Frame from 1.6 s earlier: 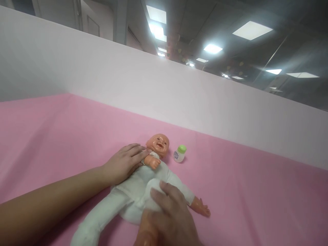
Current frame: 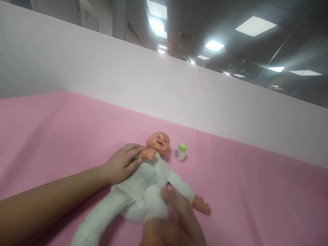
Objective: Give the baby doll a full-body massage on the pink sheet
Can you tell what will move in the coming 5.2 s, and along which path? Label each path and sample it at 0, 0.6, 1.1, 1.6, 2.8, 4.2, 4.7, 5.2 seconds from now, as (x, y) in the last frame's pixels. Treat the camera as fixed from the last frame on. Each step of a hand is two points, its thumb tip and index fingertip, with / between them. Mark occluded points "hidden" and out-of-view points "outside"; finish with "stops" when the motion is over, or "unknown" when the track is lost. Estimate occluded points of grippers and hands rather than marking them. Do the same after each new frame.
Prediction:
left hand: (142, 160)/(147, 150) (140, 151)/(143, 146) (125, 137)/(123, 141) (143, 165)/(151, 155) (123, 140)/(121, 140) (128, 141)/(126, 134) (118, 142)/(116, 134) (141, 161)/(141, 156)

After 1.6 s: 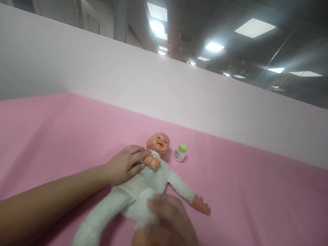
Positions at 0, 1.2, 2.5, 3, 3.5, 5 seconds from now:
baby doll in white outfit: (145, 181) (144, 180) (144, 179) (144, 178) (146, 180) (124, 185)
left hand: (143, 165)/(151, 156) (123, 140)/(122, 140) (128, 141)/(127, 135) (118, 142)/(116, 134) (141, 161)/(141, 157) unknown
right hand: (144, 236)/(144, 234) (142, 162)/(142, 157) (139, 228)/(140, 212) unknown

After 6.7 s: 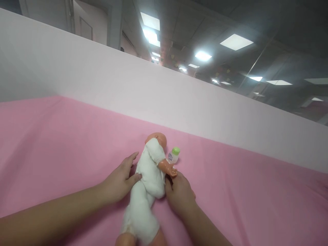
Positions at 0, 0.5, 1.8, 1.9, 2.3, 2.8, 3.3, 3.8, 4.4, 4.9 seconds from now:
baby doll in white outfit: (150, 174) (150, 169) (146, 165) (146, 165) (146, 165) (146, 174) (146, 174) (146, 180) stops
left hand: (141, 174)/(137, 154) (133, 180)/(136, 174) (116, 140)/(109, 140) (116, 141)/(109, 139) (135, 175)/(137, 163) (128, 199)/(144, 185) (136, 201)/(143, 169) (142, 203)/(135, 209) (142, 189)/(137, 197) (142, 184)/(140, 191)
right hand: (169, 179)/(164, 178) (144, 202)/(160, 166) (153, 203)/(156, 169) (153, 203)/(156, 169) (155, 204)/(155, 168) (153, 207)/(153, 172) (150, 203)/(154, 179) (149, 204)/(153, 214) (149, 191)/(153, 200) (153, 191)/(152, 192)

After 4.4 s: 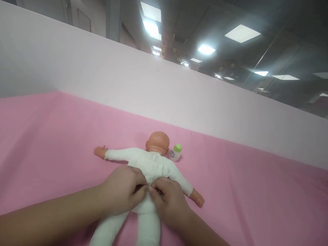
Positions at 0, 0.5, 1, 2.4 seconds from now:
left hand: (143, 188)/(138, 196) (144, 182)/(141, 190) (143, 182)/(147, 182) (148, 170)/(151, 170)
right hand: (151, 189)/(155, 199) (155, 190)/(154, 191) (153, 189)/(150, 183) (154, 172)/(151, 166)

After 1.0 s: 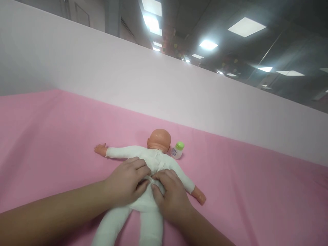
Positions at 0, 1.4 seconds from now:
left hand: (145, 180)/(149, 180) (150, 167)/(153, 168)
right hand: (155, 186)/(152, 181) (156, 170)/(152, 164)

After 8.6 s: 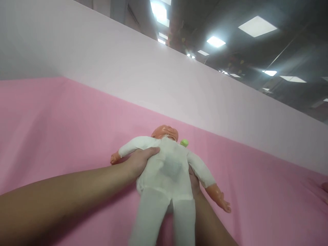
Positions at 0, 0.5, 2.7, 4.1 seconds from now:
baby doll in white outfit: hidden (162, 167) (151, 169) (151, 170)

